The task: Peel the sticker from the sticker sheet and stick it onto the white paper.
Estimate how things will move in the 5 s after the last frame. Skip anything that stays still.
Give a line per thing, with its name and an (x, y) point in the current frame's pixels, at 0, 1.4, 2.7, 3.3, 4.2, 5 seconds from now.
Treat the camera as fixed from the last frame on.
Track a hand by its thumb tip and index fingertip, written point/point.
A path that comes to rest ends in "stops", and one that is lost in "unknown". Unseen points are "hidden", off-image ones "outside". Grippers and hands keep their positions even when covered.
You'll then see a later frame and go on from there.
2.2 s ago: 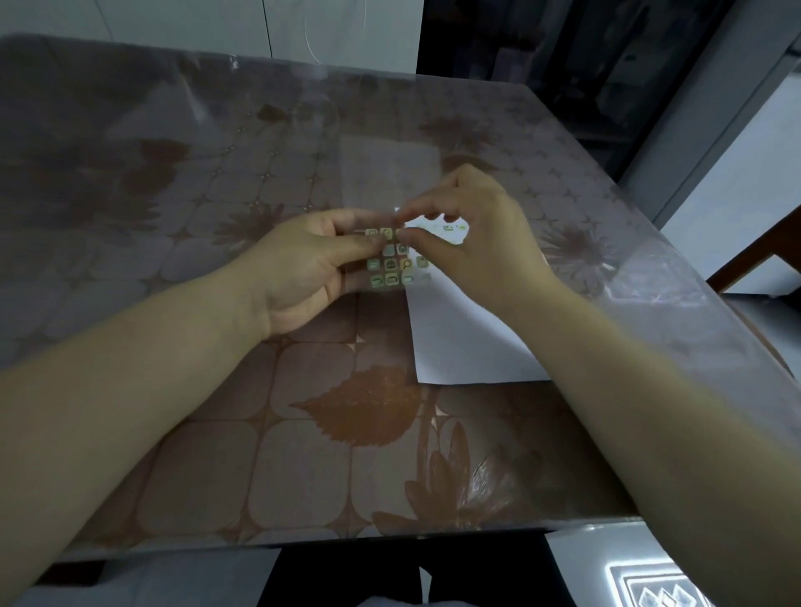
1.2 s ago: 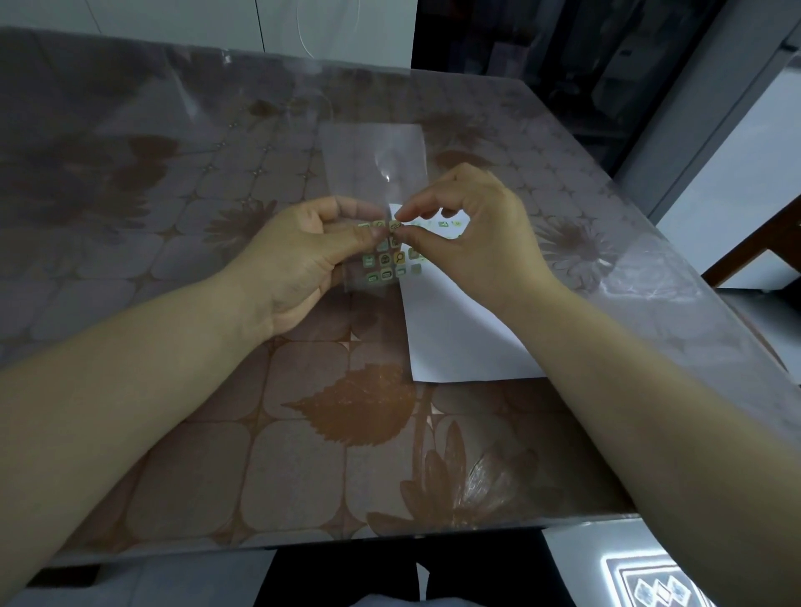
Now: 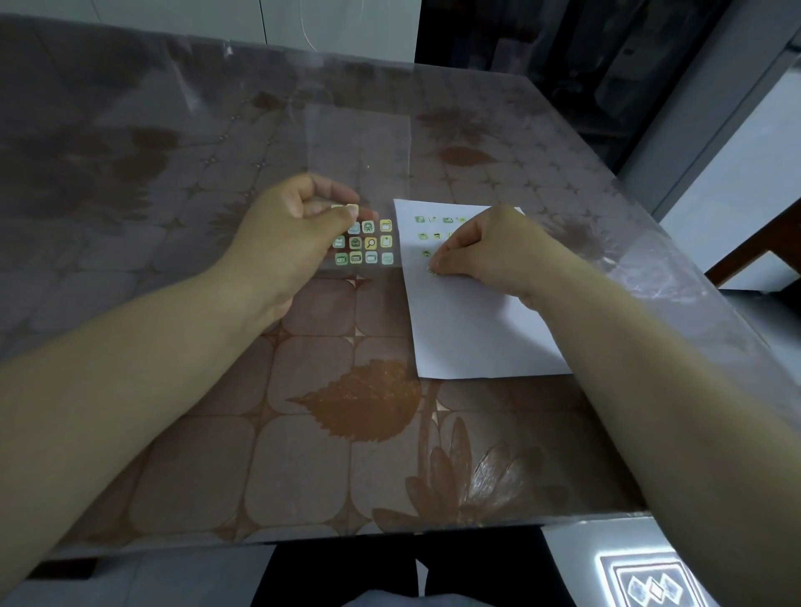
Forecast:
clear plastic sticker sheet: (358, 190) (386, 202) (370, 204) (400, 230) (360, 197) (371, 198)
small square sticker: hidden (433, 194) (449, 269) stops
small square sticker: hidden hidden hidden (388, 231) (467, 266) (466, 268)
left hand: (356, 207)/(360, 200) (371, 217)/(378, 189) (364, 216)/(370, 196) (385, 235)/(388, 196) (347, 214)/(357, 198) (381, 245)/(380, 207)
right hand: (427, 262)/(429, 263) (427, 196)/(432, 194) (450, 250)/(465, 238) (389, 226)/(386, 212) (461, 260)/(462, 255) (438, 213)/(441, 206)

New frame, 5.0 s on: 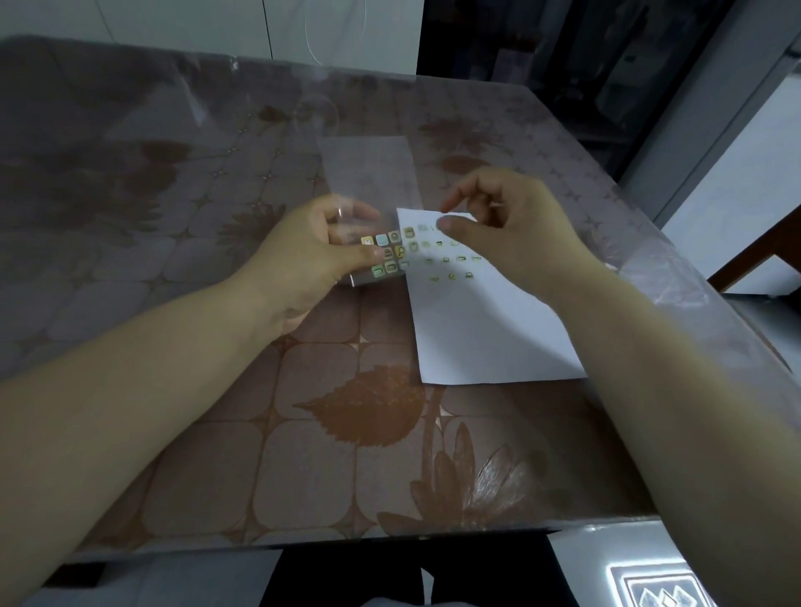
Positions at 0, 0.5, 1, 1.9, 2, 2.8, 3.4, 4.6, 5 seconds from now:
clear plastic sticker sheet: (374, 208) (393, 205) (392, 200) (381, 206) (376, 205) (387, 207) (391, 215) stops
small square sticker: (367, 240) (387, 243) (391, 237) (493, 245) (492, 264) (485, 273) hidden (484, 274) (484, 274)
small square sticker: (382, 239) hidden hidden (384, 243) (381, 242) (389, 246) (397, 247) (499, 269) (499, 271)
small square sticker: (394, 235) hidden hidden (397, 240) (394, 239) (402, 245) hidden (401, 247) (405, 249)
left hand: (384, 253)/(383, 217) (391, 256)/(392, 212) (383, 244)/(395, 224) (370, 237)/(384, 222) (365, 235)/(381, 222) (383, 253)/(388, 224) (394, 258)/(392, 222) (371, 239)/(385, 219) (374, 240)/(388, 220)
right hand: (439, 222)/(443, 215) (392, 240)/(382, 224) (394, 232)/(384, 211) (489, 242)/(490, 243) (487, 266)/(489, 266) (475, 274)/(492, 251) (399, 238)/(397, 226) (494, 266)/(496, 262) (490, 267)/(512, 248)

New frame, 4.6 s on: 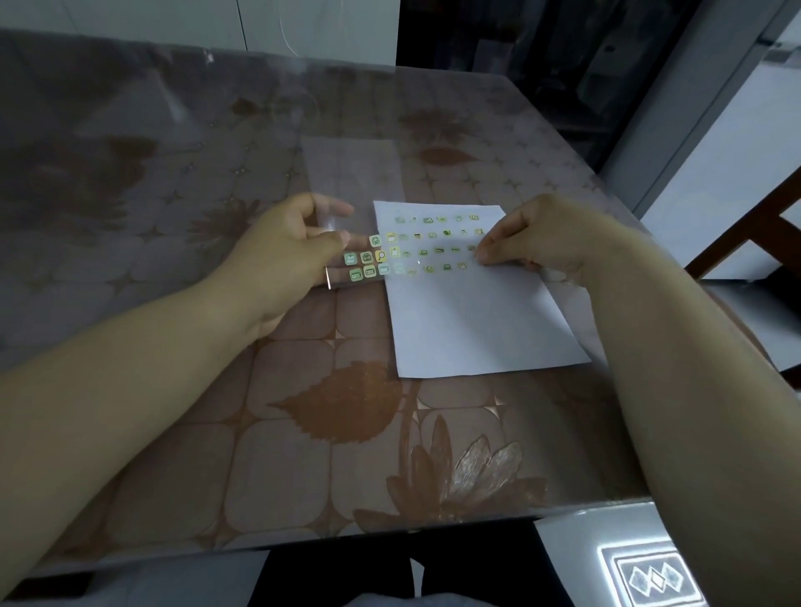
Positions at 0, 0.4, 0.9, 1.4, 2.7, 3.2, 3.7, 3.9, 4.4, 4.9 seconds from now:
clear plastic sticker sheet: (358, 210) (360, 210) (363, 206) (369, 203) (354, 207) (359, 206) (350, 189) (347, 198) (354, 192) (340, 191)
small square sticker: (376, 240) (379, 242) (382, 232) (377, 239) (493, 260) (493, 263) hidden hidden hidden hidden
small square sticker: (390, 238) (394, 238) hidden hidden (389, 236) (392, 235) (380, 220) (379, 215) (378, 229) (420, 274)
small square sticker: (380, 255) (383, 256) hidden hidden (376, 252) (380, 251) hidden hidden hidden (352, 244)
left hand: (346, 233)/(359, 212) (348, 234)/(362, 213) (363, 235)/(366, 205) (372, 238)/(368, 208) (355, 236)/(357, 211) (368, 251)/(359, 208) (363, 234)/(362, 218) (368, 225)/(360, 203) (365, 229)/(372, 218) (355, 225)/(354, 213)
right hand: (472, 257)/(475, 253) (469, 258)/(490, 238) (385, 226)/(382, 210) (380, 239)/(378, 232) (487, 259)/(489, 253) (458, 234)/(476, 221) (376, 220)/(374, 206) (372, 212)/(374, 190) (372, 229)/(376, 219) (418, 275)/(419, 272)

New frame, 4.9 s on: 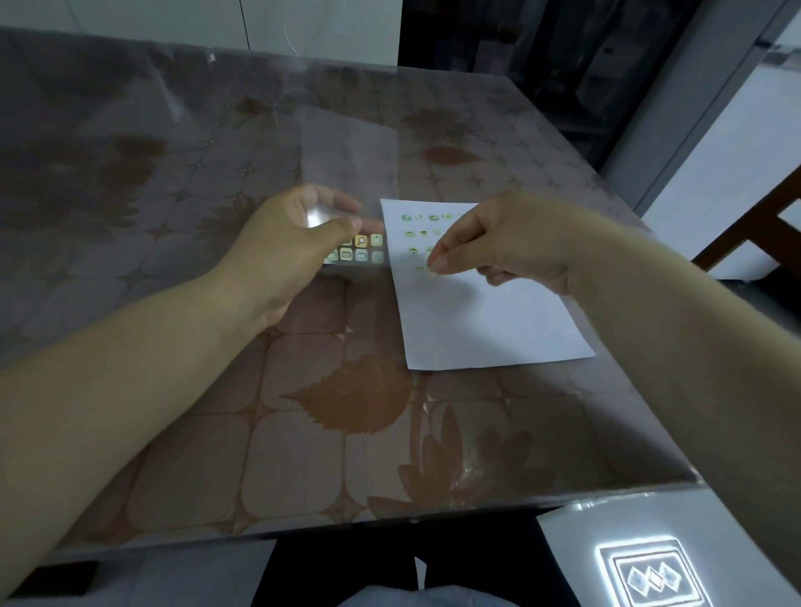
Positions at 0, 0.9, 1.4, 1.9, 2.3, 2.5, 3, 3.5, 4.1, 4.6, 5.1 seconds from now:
clear plastic sticker sheet: (350, 188) (351, 194) (370, 193) (373, 203) (371, 189) (354, 188) (360, 187) (365, 181) (380, 212) (380, 189) (373, 188)
small square sticker: (429, 269) (423, 284) stops
small square sticker: hidden hidden (362, 244) (374, 244) (398, 237) (447, 267) (442, 281) stops
small square sticker: hidden hidden (379, 243) (374, 238) (370, 235) (368, 234) (366, 237) (373, 235) (392, 245) (465, 227) (463, 278)
small square sticker: (362, 240) (365, 242) hidden hidden hidden (381, 231) (380, 235) (387, 234) (391, 237) (394, 241) (388, 236)
small square sticker: (377, 240) (379, 240) hidden hidden hidden hidden (393, 233) (401, 231) (404, 235) (407, 239) (400, 235)
small square sticker: (377, 257) (381, 257) hidden hidden hidden hidden hidden hidden hidden hidden (403, 251)
small square sticker: (362, 255) (365, 256) hidden hidden hidden hidden hidden hidden hidden hidden (389, 251)
left hand: (365, 222)/(364, 210) (363, 227)/(367, 210) (383, 263)/(392, 214) (371, 262)/(370, 197) (370, 249)/(376, 195) (353, 239)/(364, 210) (349, 234)/(364, 213) (358, 232)/(374, 214) (382, 243)/(394, 219) (371, 234)/(386, 208) (361, 231)/(378, 212)
right hand: (426, 271)/(427, 268) (418, 282)/(424, 271) (392, 230)/(390, 217) (377, 237)/(370, 218) (399, 232)/(403, 230) (442, 261)/(441, 263) (437, 273)/(438, 272) (454, 251)/(454, 242) (397, 243)/(388, 229) (463, 220)/(459, 226) (456, 272)/(456, 272)

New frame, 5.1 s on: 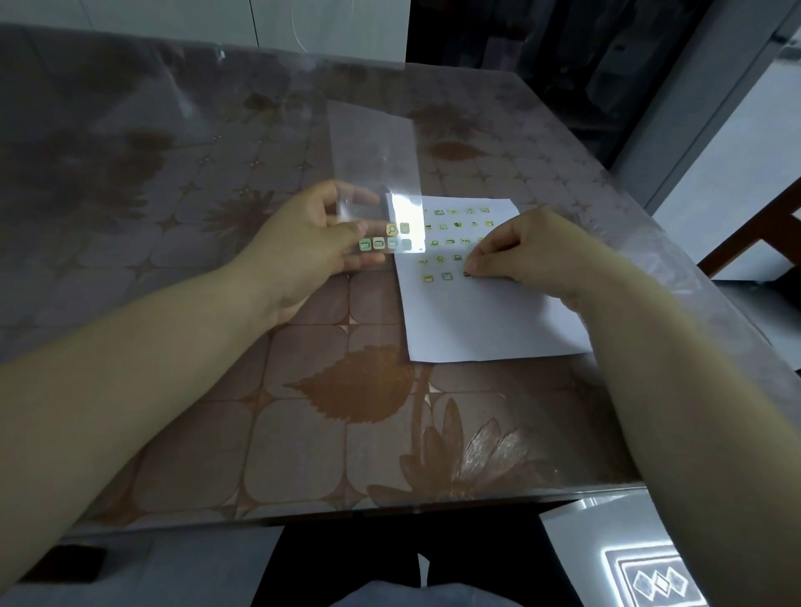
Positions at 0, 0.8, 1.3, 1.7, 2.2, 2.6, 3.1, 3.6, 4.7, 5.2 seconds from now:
clear plastic sticker sheet: (378, 180) (389, 185) (388, 200) (377, 202) (380, 191) (382, 191) (358, 166) (365, 196) (366, 163) (370, 169)
small square sticker: (392, 229) (406, 235) (407, 241) (492, 250) (484, 272) stops
small square sticker: (404, 228) (419, 232) (413, 234) (408, 235) (409, 236) (412, 234) (409, 212) (411, 223) (503, 268) (498, 271)
small square sticker: (407, 244) hidden hidden hidden (409, 251) (413, 252) (415, 227) hidden (399, 238) (404, 245)
small square sticker: (393, 244) hidden hidden (391, 250) (393, 250) (396, 250) (401, 230) hidden (383, 239) (388, 244)
left hand: (365, 224)/(383, 204) (385, 240)/(395, 211) (396, 253)/(399, 216) (384, 240)/(382, 211) (386, 239)/(386, 209) (387, 243)/(387, 210) (393, 240)/(385, 224) (402, 230)/(422, 221) (384, 214)/(404, 222) (390, 225)/(409, 229)
right hand: (460, 266)/(460, 266) (446, 205)/(452, 208) (408, 237)/(406, 230) (491, 245)/(491, 250) (477, 264)/(477, 261) (468, 238)/(483, 230) (410, 221)/(416, 199) (411, 222)/(416, 197) (496, 265)/(501, 266) (491, 273)/(511, 248)

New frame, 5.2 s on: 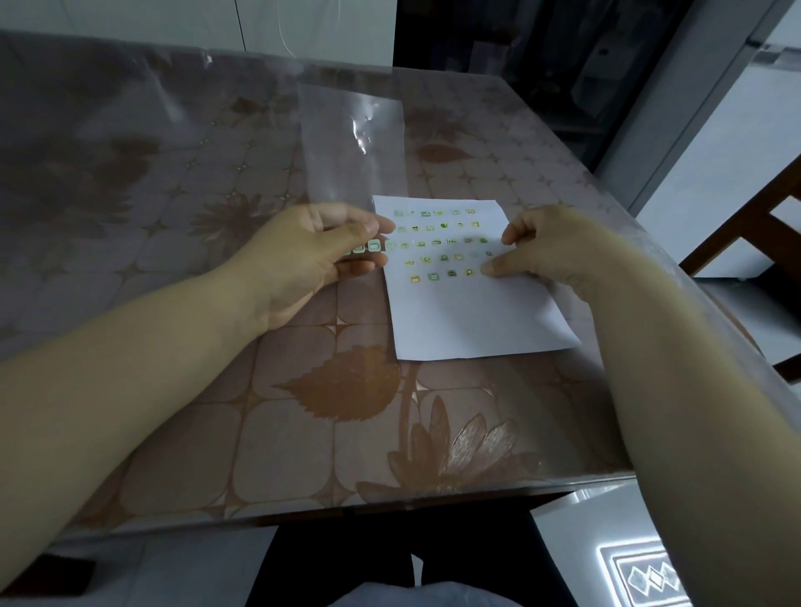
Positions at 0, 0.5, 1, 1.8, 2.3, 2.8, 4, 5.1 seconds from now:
clear plastic sticker sheet: (355, 171) (372, 184) (352, 176) (353, 177) (351, 176) (364, 170) (379, 166) (365, 196)
small square sticker: (390, 245) (402, 254) (401, 233) (503, 265) (500, 269) hidden hidden hidden
small square sticker: (374, 245) (387, 251) (386, 236) (374, 237) (373, 235) (384, 231) (409, 251) (419, 297)
left hand: (376, 226)/(395, 230) (391, 264)/(401, 231) (378, 239)/(396, 220) (373, 233)/(377, 217) (370, 233)/(377, 216) (377, 235)/(386, 214) (370, 226)/(375, 216) (376, 231)/(378, 216)
right hand: (477, 272)/(496, 247) (407, 237)/(412, 230) (403, 232)/(398, 207) (496, 261)/(497, 260) (492, 272)/(504, 256) (415, 213)/(419, 212) (405, 249)/(411, 250) (427, 213)/(442, 212)

